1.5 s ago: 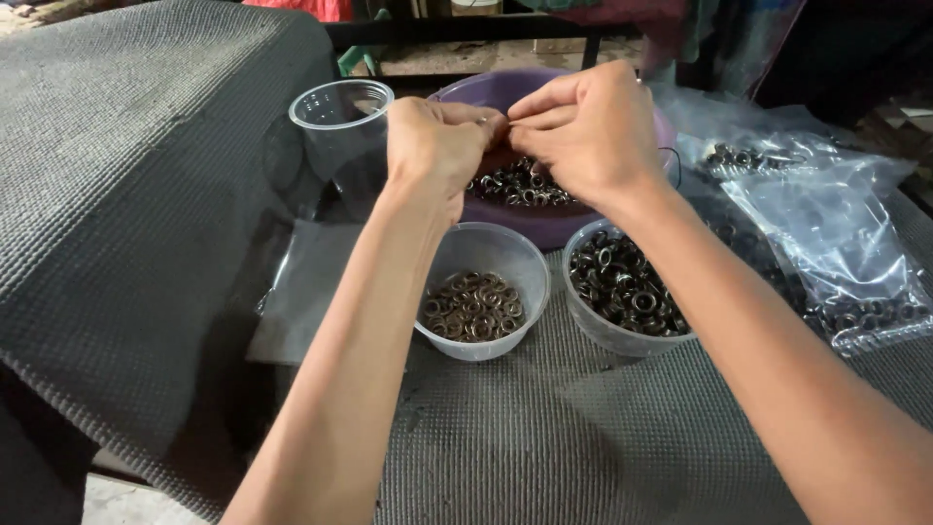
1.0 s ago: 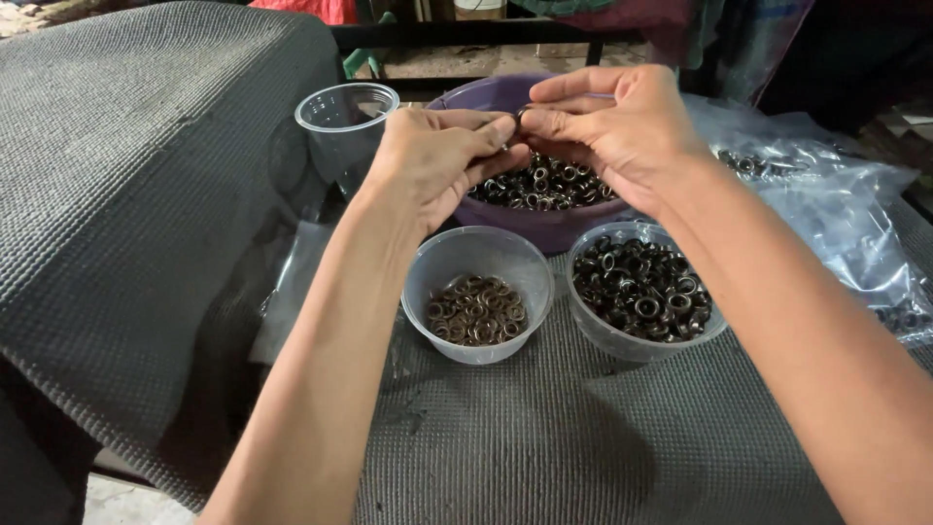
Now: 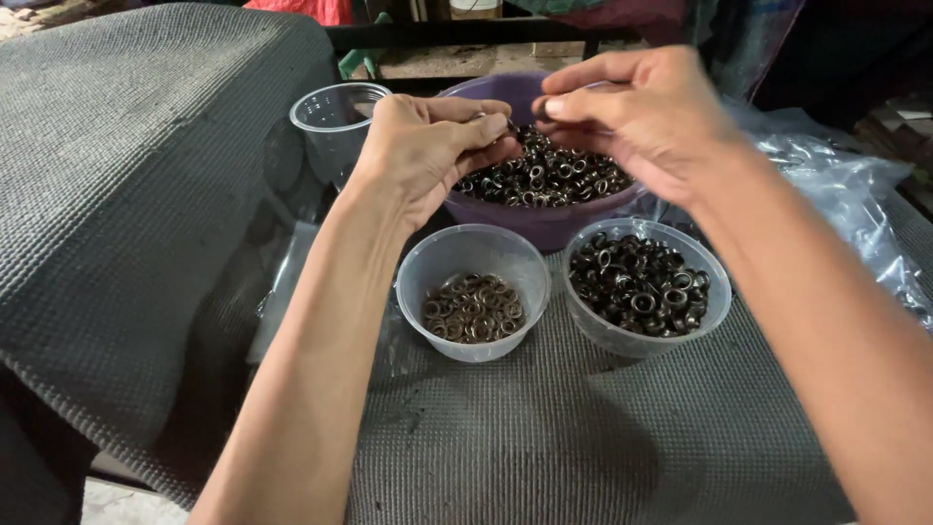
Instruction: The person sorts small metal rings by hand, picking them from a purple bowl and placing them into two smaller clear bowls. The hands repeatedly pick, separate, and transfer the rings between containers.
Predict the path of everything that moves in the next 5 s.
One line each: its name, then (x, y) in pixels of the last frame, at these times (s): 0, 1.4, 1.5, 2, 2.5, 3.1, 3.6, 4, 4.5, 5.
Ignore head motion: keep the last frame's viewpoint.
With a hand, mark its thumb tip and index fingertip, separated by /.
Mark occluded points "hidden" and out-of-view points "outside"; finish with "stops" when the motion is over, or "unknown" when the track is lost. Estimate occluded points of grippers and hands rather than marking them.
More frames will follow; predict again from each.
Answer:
small dark metal eyelet: hidden hidden hidden hidden hidden hidden (473, 125) (458, 184) (460, 194) (467, 196)
left hand: (510, 121)/(509, 116) (556, 139)/(562, 135) (560, 133)/(566, 131) (505, 122)/(512, 119) (498, 111)/(511, 92) (506, 91)/(502, 70) (493, 131)/(506, 114) (464, 201)/(480, 205) (481, 215)/(485, 199) (449, 205)/(464, 194)
right hand: (548, 112)/(546, 92) (567, 159)/(556, 155) (567, 160)/(557, 156) (600, 217)/(638, 236) (532, 96)/(511, 109) (526, 132)/(517, 103) (547, 105)/(524, 102) (466, 178)/(457, 175) (471, 191)/(463, 199) (475, 192)/(463, 198)

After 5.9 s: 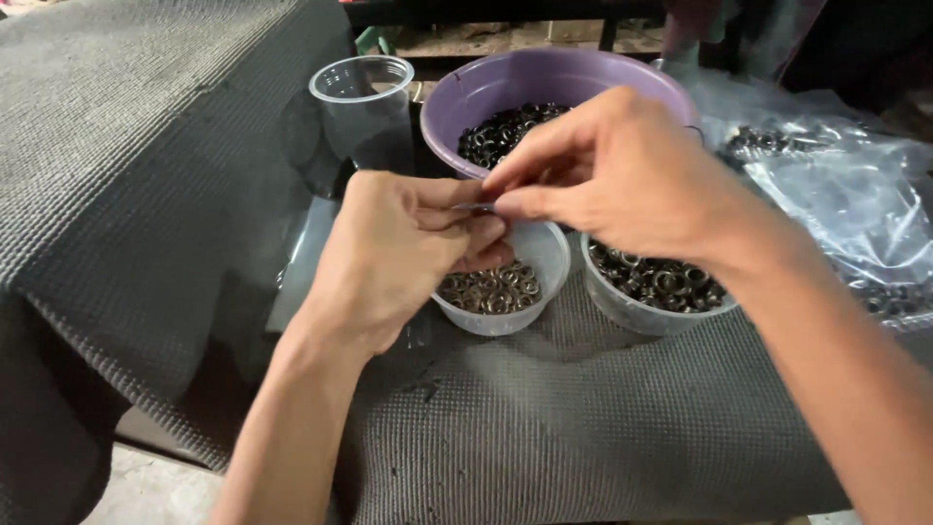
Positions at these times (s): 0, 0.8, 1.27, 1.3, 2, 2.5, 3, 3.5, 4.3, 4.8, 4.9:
left hand: (504, 224)/(517, 194) (483, 229)/(449, 165) (539, 198)/(533, 174) (543, 198)/(538, 172) (685, 195)/(684, 184) (530, 173)/(522, 136) (526, 172)/(537, 132) (551, 97)/(548, 91) (515, 91)/(506, 82) (502, 99)/(517, 74) (502, 101)/(517, 76)
right hand: (496, 214)/(479, 194) (533, 210)/(514, 190) (610, 166)/(601, 156) (618, 169)/(606, 154) (716, 186)/(691, 190) (577, 173)/(565, 180) (576, 173)/(571, 168) (599, 139)/(555, 155) (542, 81)/(544, 72) (582, 121)/(577, 111) (556, 129)/(563, 118)

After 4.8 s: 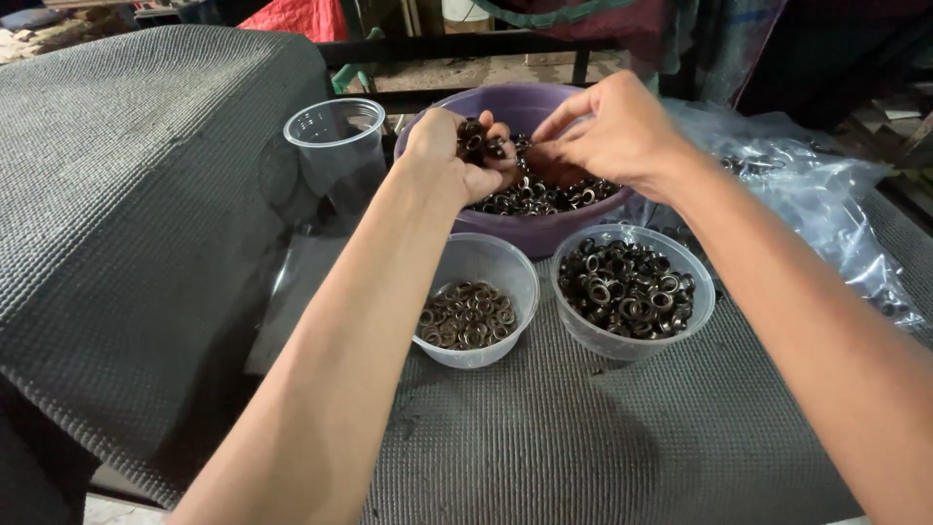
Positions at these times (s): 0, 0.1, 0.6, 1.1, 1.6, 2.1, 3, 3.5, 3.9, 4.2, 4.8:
handful of dark metal rings: (477, 141) (481, 141) (467, 145) (462, 154) (465, 203) (454, 210) (500, 229) (501, 233) (492, 251) (510, 257) (492, 266)
small dark metal ring: hidden hidden (504, 131) (562, 118) hidden hidden hidden hidden hidden hidden hidden
left hand: (471, 140)/(482, 118) (471, 141)/(483, 119) (453, 143)/(465, 118) (452, 159)/(463, 125) (461, 193)/(468, 172) (449, 198)/(457, 177) (478, 202)/(499, 182) (492, 204)/(508, 196) (487, 224)/(528, 193) (499, 227)/(520, 209) (484, 232)/(492, 232)
right hand: (544, 160)/(538, 152) (520, 170)/(527, 159) (492, 142)/(494, 117) (550, 144)/(558, 121) (652, 261)/(622, 225) (681, 269)/(672, 241) (494, 198)/(488, 176) (523, 169)/(530, 155) (596, 219)/(602, 211) (507, 234)/(495, 218) (500, 236)/(503, 236)

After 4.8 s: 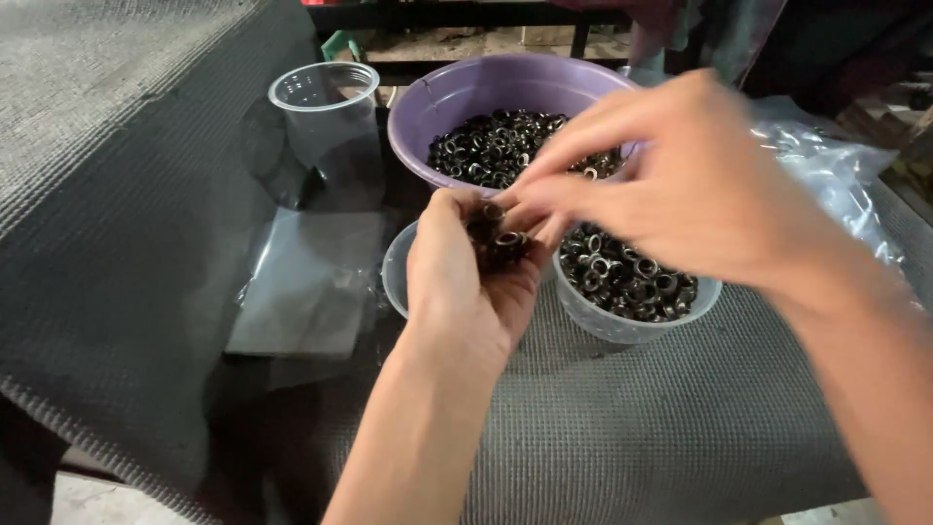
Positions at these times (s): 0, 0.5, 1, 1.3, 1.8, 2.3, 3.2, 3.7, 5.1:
handful of dark metal rings: (494, 239) (420, 244) (418, 238) (431, 240) (405, 240) (336, 243) (475, 242) (485, 241) (492, 253)
thin bronze metal ring: hidden hidden hidden hidden (479, 171) (447, 203) hidden hidden hidden
left hand: (487, 203)/(496, 203) (389, 212)/(460, 183) (386, 205)/(432, 186) (394, 207)/(435, 189) (367, 206)/(434, 173) (296, 219)/(363, 176) (434, 198)/(457, 198) (443, 190)/(482, 180) (429, 208)/(495, 185)
right hand: (507, 205)/(510, 206) (528, 144)/(529, 148) (433, 242)/(424, 236) (439, 203)/(441, 223) (477, 148)/(467, 171) (446, 198)/(447, 214) (490, 168)/(475, 147) (471, 216)/(457, 214) (489, 212)/(489, 200)

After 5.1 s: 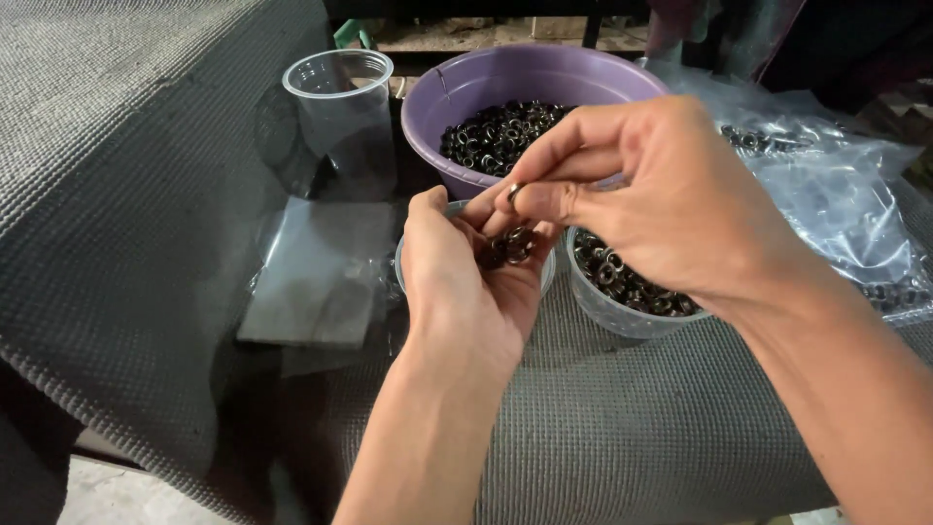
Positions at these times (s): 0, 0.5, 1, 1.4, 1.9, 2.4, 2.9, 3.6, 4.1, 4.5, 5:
handful of dark metal rings: (507, 246) (484, 244) (477, 236) (484, 243) (468, 249) (456, 251) (452, 254) (273, 269) (366, 240) (405, 241) (448, 217)
shiny dark metal eyelet: hidden hidden hidden hidden hidden hidden hidden hidden hidden (408, 222) (444, 175)
left hand: (445, 199)/(512, 177) (417, 197)/(517, 173) (408, 200)/(500, 155) (419, 197)/(509, 152) (415, 195)/(494, 161) (421, 181)/(475, 159) (407, 198)/(474, 156) (257, 233)/(284, 202) (304, 189)/(393, 138) (348, 186)/(418, 177) (364, 168)/(486, 134)
right hand: (508, 203)/(508, 192) (597, 177)/(604, 144) (640, 210)/(640, 186) (505, 255)/(491, 239) (481, 218)/(470, 238) (472, 239)/(469, 250) (474, 248)/(453, 255) (499, 231)/(486, 233) (372, 230)/(354, 227) (411, 235)/(394, 237) (456, 189)/(429, 167)

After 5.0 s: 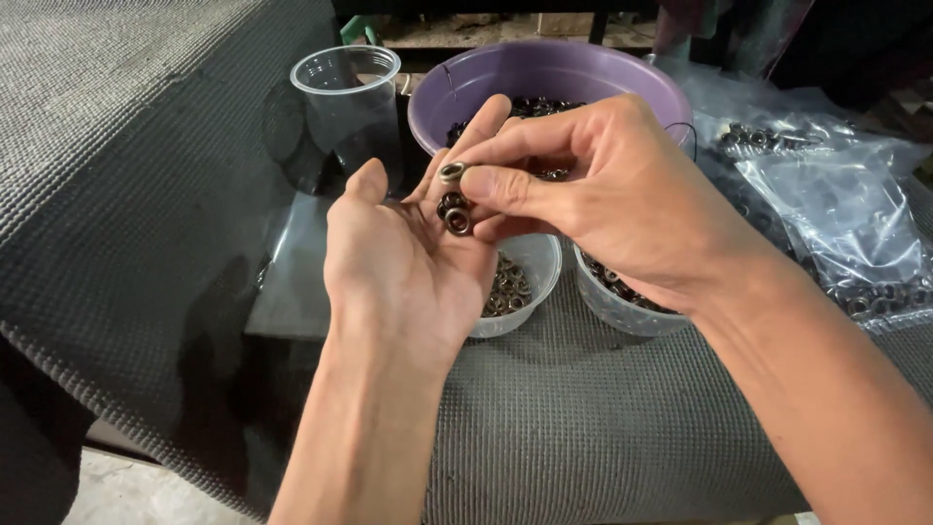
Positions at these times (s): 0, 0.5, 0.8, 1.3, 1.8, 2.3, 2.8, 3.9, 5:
handful of dark metal rings: (455, 214) (446, 218) (444, 218) (451, 216) (482, 221) (496, 239) (481, 237) hidden hidden
shiny dark metal eyelet: (452, 172) (484, 170) (494, 162) hidden hidden hidden hidden hidden hidden
shiny dark metal eyelet: hidden hidden hidden hidden hidden hidden hidden (561, 150) (718, 159)
left hand: (372, 166)/(494, 131) (389, 150)/(499, 100) (382, 162)/(447, 135) (386, 159)/(511, 96) (406, 164)/(546, 107) (460, 152)/(501, 169) (413, 177)/(509, 121) (578, 173)/(565, 148) (686, 225)/(679, 198)
right hand: (464, 186)/(437, 164) (466, 202)/(444, 170) (487, 185)/(474, 145) (635, 216)/(615, 196) (591, 190)/(585, 163) (529, 237)/(488, 231) (665, 223)/(653, 180) (573, 156)/(563, 128) (727, 151)/(724, 141)

